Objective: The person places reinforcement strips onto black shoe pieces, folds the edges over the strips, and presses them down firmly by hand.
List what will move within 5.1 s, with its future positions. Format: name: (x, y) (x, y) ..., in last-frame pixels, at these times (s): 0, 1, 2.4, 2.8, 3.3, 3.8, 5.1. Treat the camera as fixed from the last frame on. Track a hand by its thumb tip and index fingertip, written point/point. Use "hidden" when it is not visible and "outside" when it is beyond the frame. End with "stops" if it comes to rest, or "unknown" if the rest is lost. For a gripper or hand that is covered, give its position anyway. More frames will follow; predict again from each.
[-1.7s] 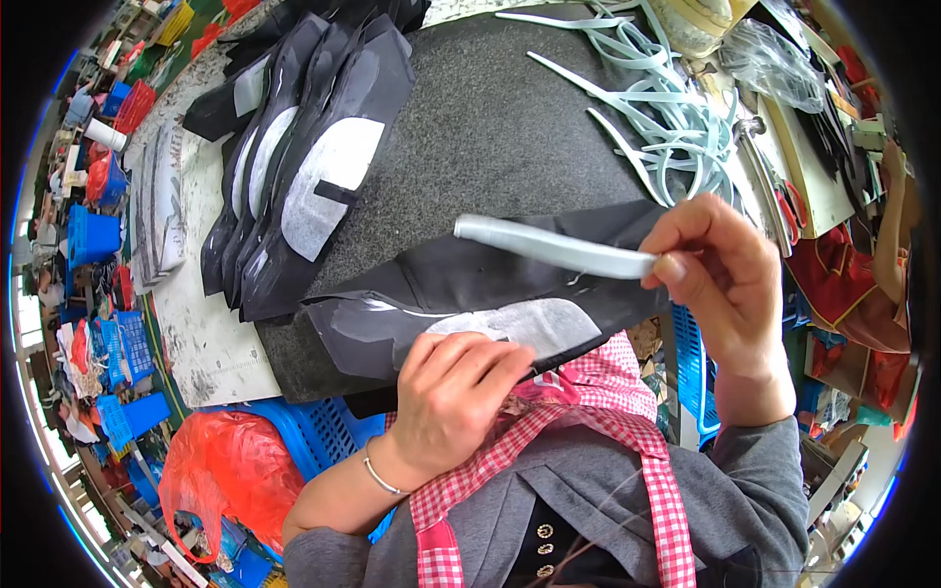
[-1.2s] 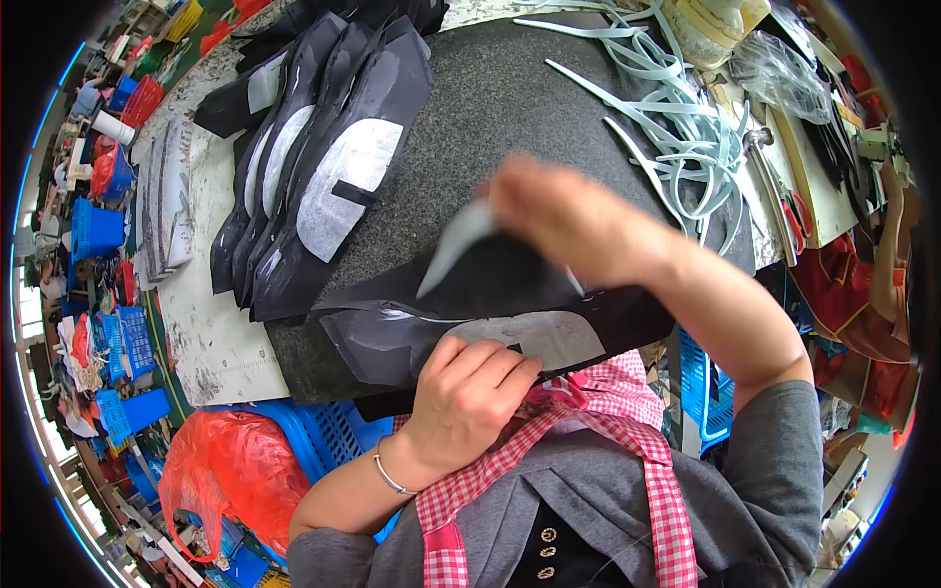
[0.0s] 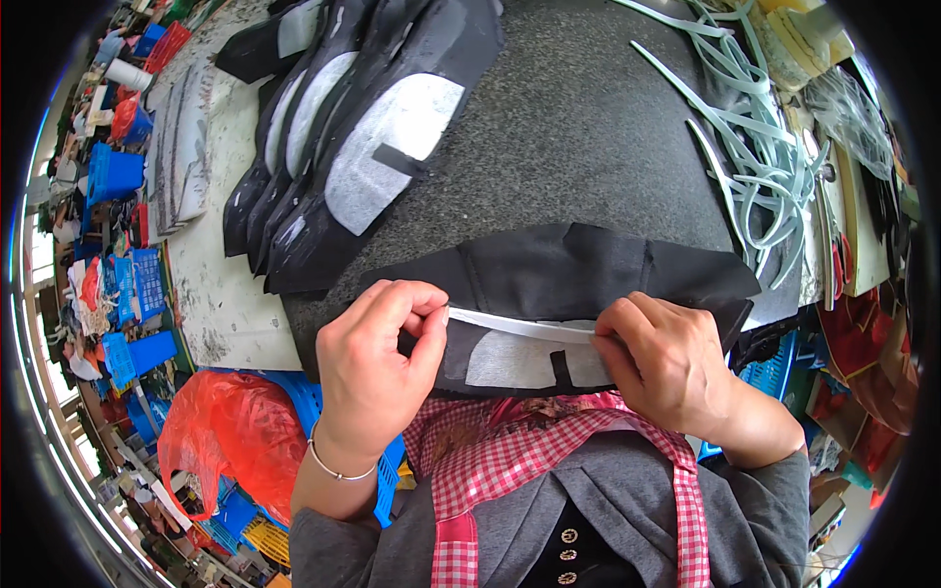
black shoe piece with white patch: (541, 309) (541, 309) (547, 342) (537, 351) (539, 353) (526, 361) (597, 302)
pale blue reinforcement strip: (522, 328) (549, 323) hidden hidden hidden hidden hidden
left hand: (438, 314)/(435, 303) (556, 374)/(593, 326) (528, 348)/(543, 330) (543, 396)/(540, 355) (600, 361)/(642, 307) (599, 366)/(648, 321) (464, 419)/(486, 374)
right hand: (602, 341)/(615, 335) (666, 328)/(681, 324) (624, 352)/(602, 327) (613, 366)/(592, 335) (673, 306)/(710, 263) (698, 338)/(687, 320) (493, 441)/(487, 339)

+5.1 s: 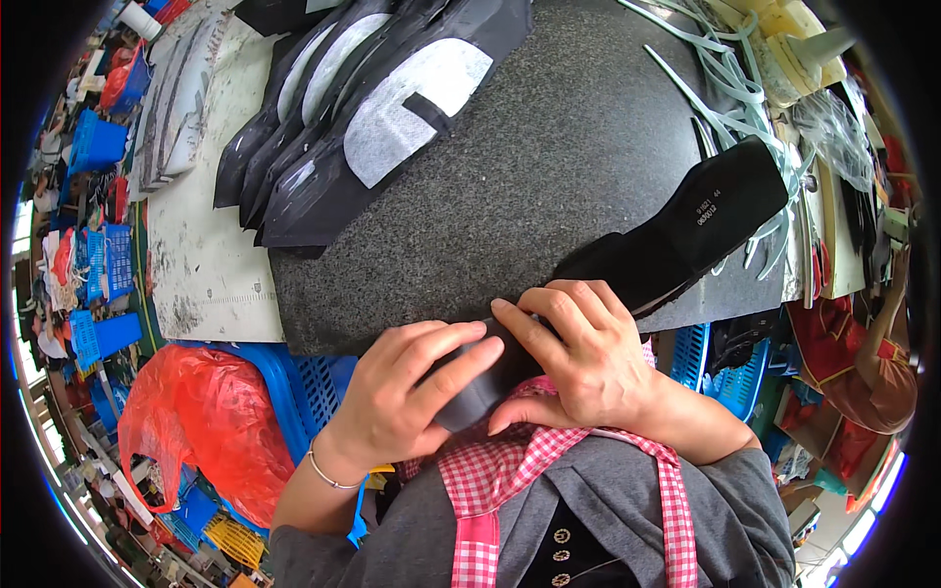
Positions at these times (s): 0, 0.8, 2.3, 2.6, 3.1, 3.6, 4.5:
black shoe piece with white patch: (595, 287) (608, 282) (574, 294) (563, 286) (557, 319) (527, 355) (488, 355)
black shoe piece with white patch: (404, 110) (404, 110) (404, 110) (404, 110) (404, 110) (404, 110) (465, 118)
stack of black shoe pieces: (335, 76) (335, 76) (335, 76) (335, 76) (335, 76) (335, 76) (421, 43)
left hand: (463, 399)/(496, 345) (464, 330)/(467, 302) (556, 347)/(585, 304) (568, 332)/(585, 300) (542, 376)/(578, 346) (520, 292)/(525, 248) (470, 187)/(493, 106)
right hand: (496, 421)/(498, 308) (521, 354)/(498, 310) (630, 337)/(628, 304) (607, 341)/(606, 325) (672, 346)/(661, 316) (590, 391)/(591, 364) (564, 18)/outside

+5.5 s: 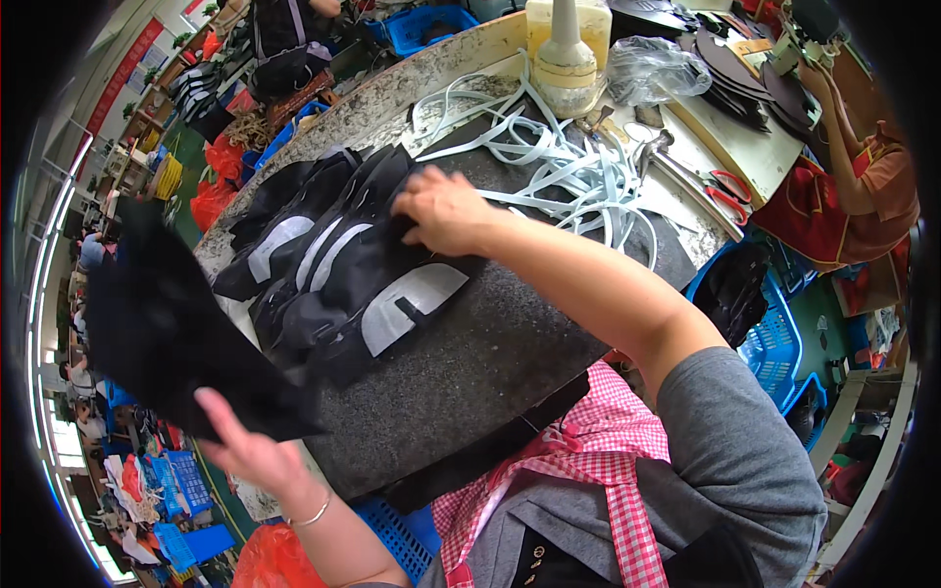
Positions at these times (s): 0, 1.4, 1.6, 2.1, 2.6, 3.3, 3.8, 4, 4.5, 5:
black shoe piece with white patch: (184, 331) (467, 390) (467, 390) (467, 390) (467, 390) (467, 390) (467, 390) (467, 390) (471, 397) (481, 417)
pale blue reinforcement strip: (544, 204) (447, 425) (434, 410) (439, 411) (452, 406) (466, 400) (468, 406) (491, 388) (473, 399) hidden
left hand: (217, 382)/(202, 367) (417, 447)/(398, 425) (387, 431)/(378, 424) (393, 424)/(389, 415) (413, 442)/(440, 417) (499, 429)/(504, 390) (499, 426)/(500, 391) (471, 428)/(476, 383) (442, 412)/(428, 339) (458, 438)/(463, 410)
right hand: (406, 240)/(404, 211) (512, 407)/(497, 398) (511, 392)/(509, 378) (510, 396)/(512, 387) (505, 389)/(509, 382) (561, 361)/(561, 353) (559, 335)/(573, 314) (546, 343)/(552, 320) (518, 385)/(495, 340) (532, 410)/(507, 397)

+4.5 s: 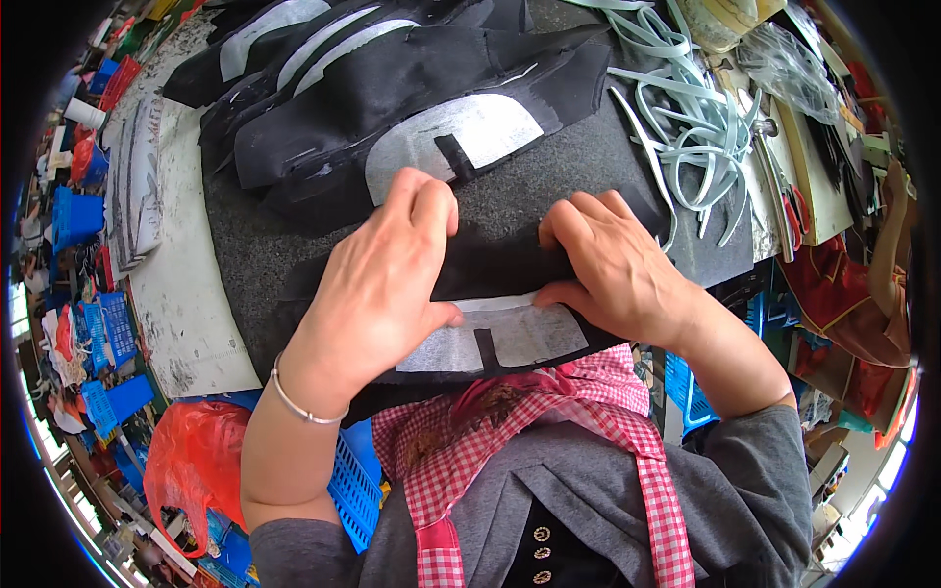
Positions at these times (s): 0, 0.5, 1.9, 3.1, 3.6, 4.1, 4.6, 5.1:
black shoe piece with white patch: (482, 298) (488, 328) (496, 338) (536, 283) (533, 282) (532, 286) (532, 292) (514, 285)
left hand: (435, 306)/(458, 202) (454, 352)/(474, 316) (562, 367)/(597, 294) (406, 350)/(414, 311) (401, 329)/(390, 297) (403, 343)/(396, 309) (401, 359)/(408, 328) (506, 339)/(521, 302)
right hand: (546, 302)/(545, 237) (557, 343)/(534, 316) (654, 319)/(624, 283) (456, 375)/(434, 292) (463, 352)/(425, 303) (467, 370)/(416, 318) (467, 404)/(451, 340) (557, 333)/(558, 311)

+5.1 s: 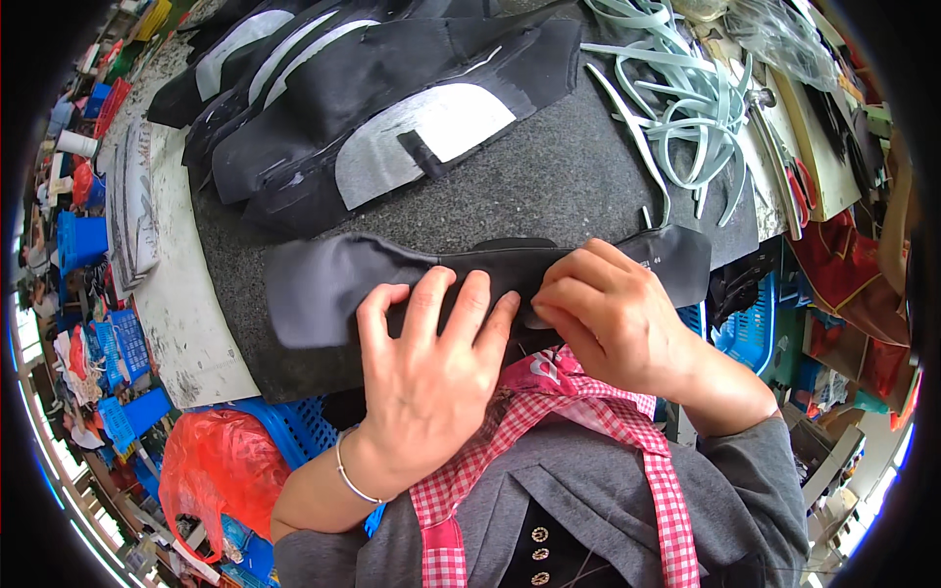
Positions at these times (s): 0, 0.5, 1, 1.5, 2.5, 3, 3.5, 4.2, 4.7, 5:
black shoe piece with white patch: (493, 282) (510, 317) (492, 379) (514, 372) hidden hidden hidden hidden hidden hidden
black shoe piece with white patch: (397, 121) (397, 121) (397, 121) (375, 122) (474, 292) (474, 292) (474, 292) (474, 292) (486, 288) (485, 310)
pale blue reinforcement strip: (641, 140) (641, 140) (641, 140) (637, 138) (437, 324) (449, 313) (479, 312) (477, 313) (490, 305) hidden
left hand: (491, 338)/(505, 300) (491, 385)/(514, 351) (473, 292)/(493, 267) (322, 289)/(324, 256) (323, 334)/(324, 323) (364, 307)/(363, 298) (469, 370)/(493, 317) (506, 368)/(528, 307) (440, 322)/(468, 209) (441, 317)/(464, 253)
right hand: (544, 330)/(544, 306) (617, 332)/(584, 311) (561, 378)/(534, 354) (617, 131)/(631, 121) (564, 317)/(572, 295) (537, 316)/(550, 313) (530, 313)/(550, 300) (608, 283)/(622, 272) (549, 286)/(558, 213) (551, 315)/(533, 263)

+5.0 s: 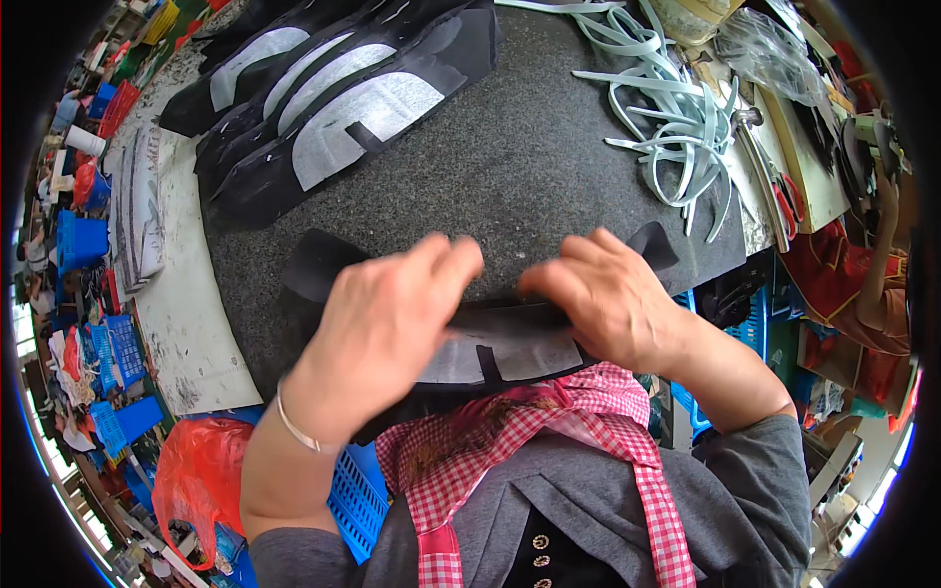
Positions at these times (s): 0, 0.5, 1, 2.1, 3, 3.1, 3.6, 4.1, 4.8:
black shoe piece with white patch: (485, 323) (482, 349) (477, 349) (512, 327) (541, 296) (544, 296) (525, 306) (525, 310) (516, 309)
left hand: (443, 329)/(466, 268) (471, 377)/(461, 339) (537, 361)/(566, 299) (480, 379)/(506, 348) (394, 328)/(375, 273) (398, 329)/(376, 276) (386, 343)/(381, 307) (370, 335)/(384, 308) (507, 363)/(520, 317)
right hand: (548, 328)/(531, 278) (547, 368)/(521, 331) (598, 288)/(618, 234) (661, 315)/(648, 269) (453, 344)/(413, 296) (461, 348)/(412, 300) (442, 364)/(405, 314) (438, 367)/(401, 308) (570, 348)/(558, 317)

